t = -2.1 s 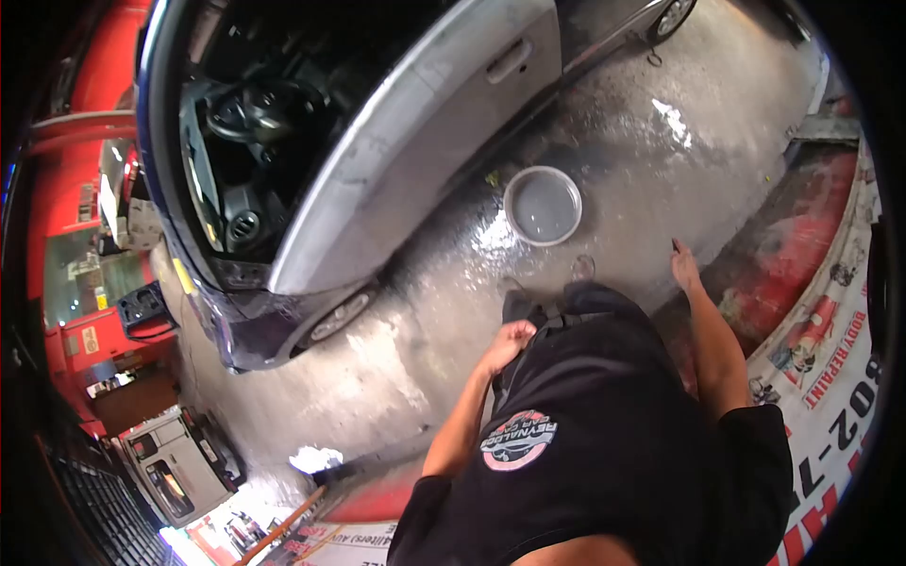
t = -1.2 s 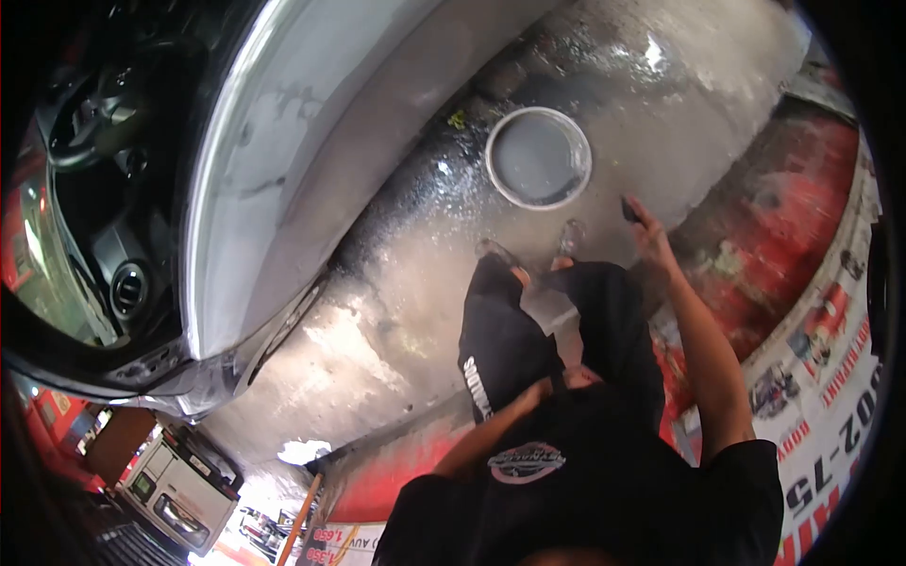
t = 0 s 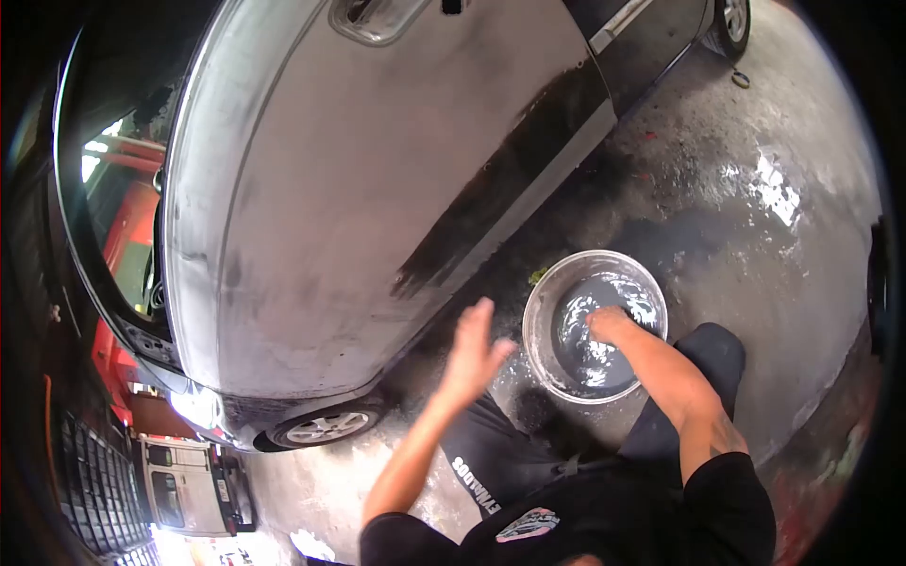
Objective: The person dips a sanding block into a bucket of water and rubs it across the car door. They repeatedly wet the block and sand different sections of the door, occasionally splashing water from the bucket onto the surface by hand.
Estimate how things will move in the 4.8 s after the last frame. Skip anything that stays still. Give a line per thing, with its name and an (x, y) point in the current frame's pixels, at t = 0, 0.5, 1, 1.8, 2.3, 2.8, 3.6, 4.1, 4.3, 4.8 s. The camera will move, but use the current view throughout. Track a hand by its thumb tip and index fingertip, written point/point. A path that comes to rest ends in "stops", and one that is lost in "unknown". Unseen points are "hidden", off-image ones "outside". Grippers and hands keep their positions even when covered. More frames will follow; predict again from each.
black sanding block: hidden hidden hidden hidden (410, 27) (481, 56) outside outside (481, 72) hidden
left hand: (507, 344)/(487, 304) (518, 334)/(494, 300) (177, 156)/(159, 150) (172, 154)/(163, 154) (174, 148)/(164, 152) (173, 146)/(161, 148) (176, 141)/(168, 147) (176, 142)/(168, 148) (176, 143)/(166, 148) (180, 131)/(171, 137)
right hand: (595, 331)/(592, 327) (590, 332)/(588, 327) (595, 320)/(594, 318) (453, 79)/(471, 29) (379, 78)/(390, 28) (454, 95)/(460, 51) (468, 36)/outside (483, 19)/outside (449, 123)/(465, 76) (532, 118)/(563, 97)

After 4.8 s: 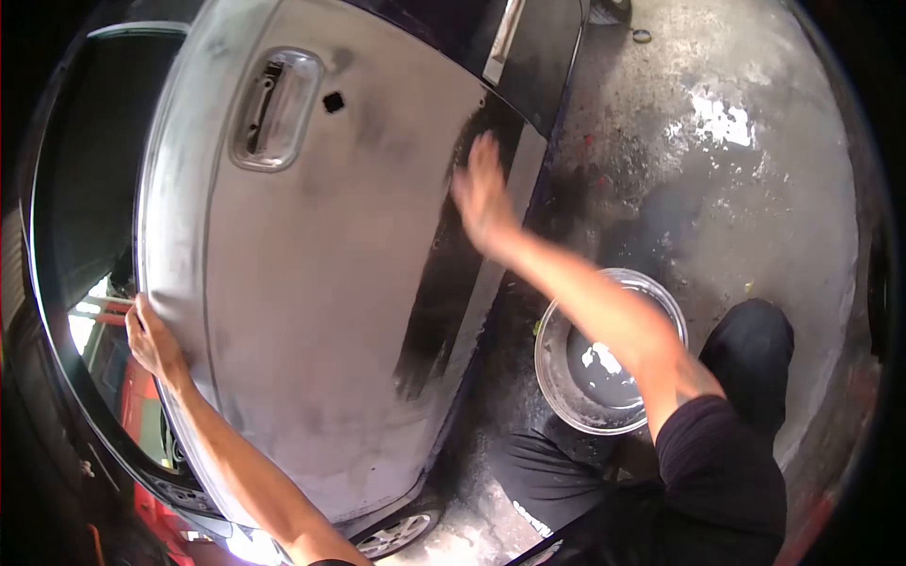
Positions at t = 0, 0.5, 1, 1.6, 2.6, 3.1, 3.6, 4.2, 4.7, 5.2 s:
left hand: (143, 296)/(138, 301) (132, 292)/(139, 300) (130, 298)/(135, 302) (128, 302)/(132, 304) stops
right hand: (457, 179)/(479, 145) (482, 118)/(509, 85) (461, 186)/(493, 144) (473, 217)/(506, 171) (516, 154)/(542, 136) (526, 210)/(544, 193) (562, 144)/(568, 140) (528, 142)/(544, 123) (525, 178)/(534, 153) (531, 168)/(535, 145)

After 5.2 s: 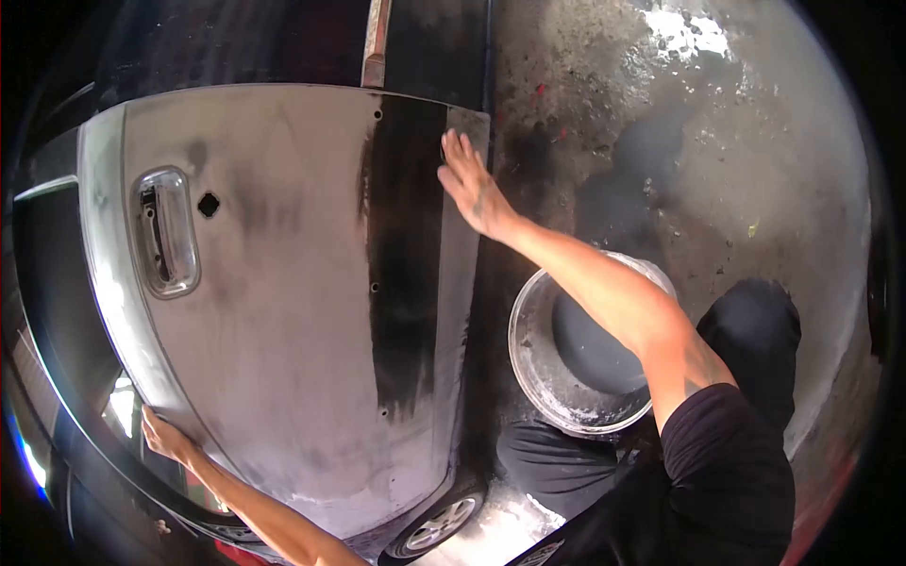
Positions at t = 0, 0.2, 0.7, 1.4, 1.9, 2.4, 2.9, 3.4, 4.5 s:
black sanding block: (452, 150) (454, 118) (457, 115) (456, 144) (454, 144) (453, 136) hidden hidden hidden
right hand: (441, 170)/(445, 138) (440, 139)/(453, 106) (444, 126)/(456, 95) (443, 158)/(450, 124) (444, 166)/(449, 131) (441, 155)/(445, 119) (429, 126)/(447, 97) (388, 270)/(406, 216) (366, 159)/(385, 107)

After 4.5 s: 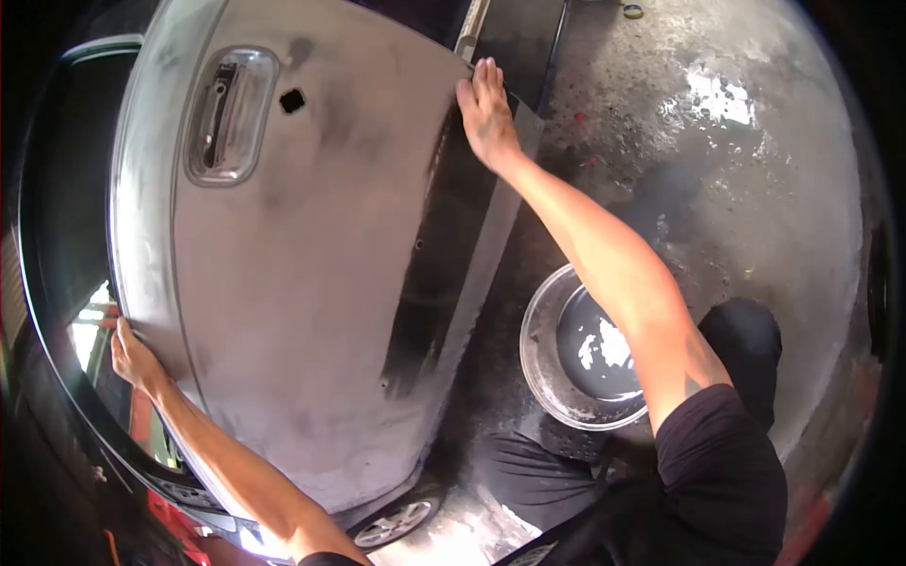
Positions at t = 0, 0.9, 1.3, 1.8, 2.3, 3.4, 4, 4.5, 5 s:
black sanding block: hidden hidden hidden hidden hidden (500, 276) (525, 345) (560, 361) (569, 342)
left hand: (120, 315)/(126, 313) (118, 320)/(123, 319) (119, 322)/(125, 318) (119, 318)/(123, 316) (119, 320)/(122, 318) (124, 310)/(118, 309) (525, 356)/(504, 321) (539, 370)/(545, 360) (566, 406)/(535, 351)
right hand: (449, 119)/(479, 81) (455, 132)/(494, 99) (442, 108)/(473, 73) (423, 165)/(460, 117) (429, 253)/(467, 204) (514, 255)/(493, 251) (518, 338)/(520, 322) (565, 342)/(567, 337) (572, 339)/(580, 318)

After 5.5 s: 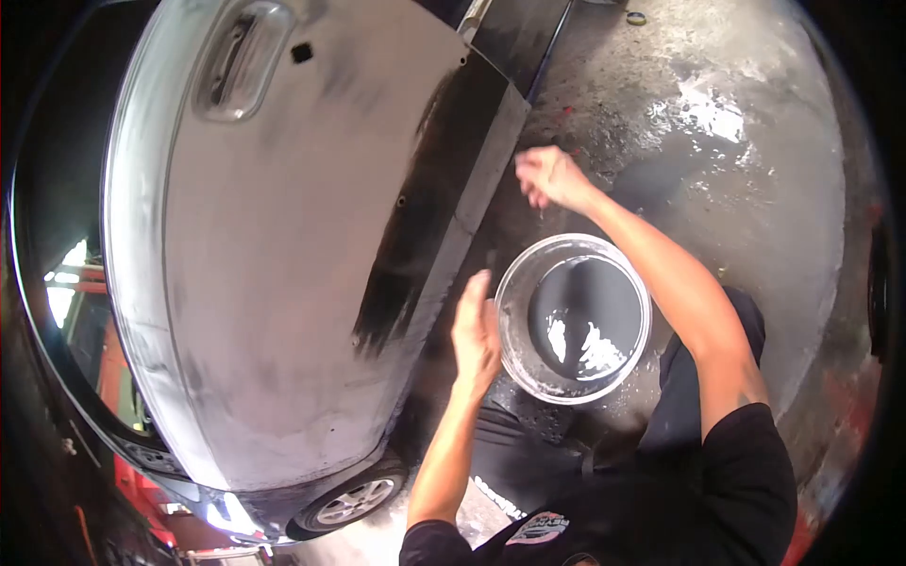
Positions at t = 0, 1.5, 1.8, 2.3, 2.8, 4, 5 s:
black sanding block: (532, 178) hidden hidden hidden hidden hidden (411, 188)
left hand: (492, 303)/(484, 274) (489, 156)/(484, 126) (519, 317)/(517, 282) (535, 289)/(532, 256) (409, 321)/(408, 293) (451, 241)/(444, 203) (448, 223)/(434, 189)
right hand: (520, 170)/(516, 170) (515, 94)/(517, 73) (518, 99)/(521, 79) (527, 99)/(530, 79) (522, 94)/(522, 82) (515, 94)/(516, 83) (507, 94)/(508, 75)

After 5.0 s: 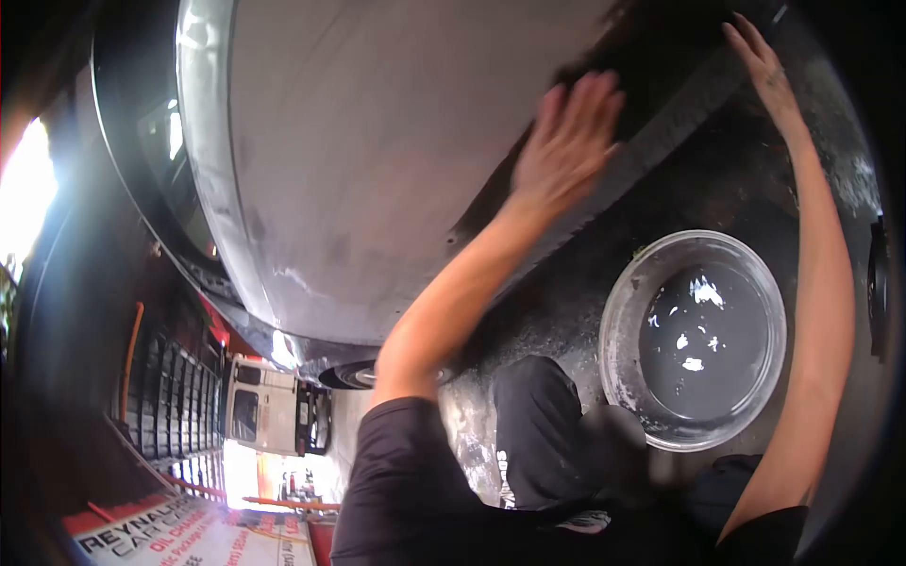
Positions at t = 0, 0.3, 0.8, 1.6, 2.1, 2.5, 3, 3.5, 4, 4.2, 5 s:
black sanding block: (578, 85) (441, 255) (464, 234) hidden hidden hidden (629, 50) (621, 66) (567, 110) (572, 106) (588, 90)
left hand: (614, 149)/(609, 98) (475, 275)/(471, 243) (505, 246)/(505, 214) (534, 256)/(549, 224) (505, 281)/(514, 255) (558, 213)/(558, 170) (649, 121)/(667, 63) (644, 134)/(660, 77) (591, 174)/(604, 116) (757, 56)/(762, 6) (615, 155)/(621, 92)
right hand: (731, 32)/(733, 13) (732, 29)/(744, 20) (748, 33)/(747, 27) (747, 35)/(750, 25) (734, 33)/(744, 20) (752, 36)/(750, 24) (775, 41)/(764, 45) (781, 46)/(770, 51) (785, 50)/(771, 51) (777, 42)/(766, 48) (768, 46)/(758, 49)

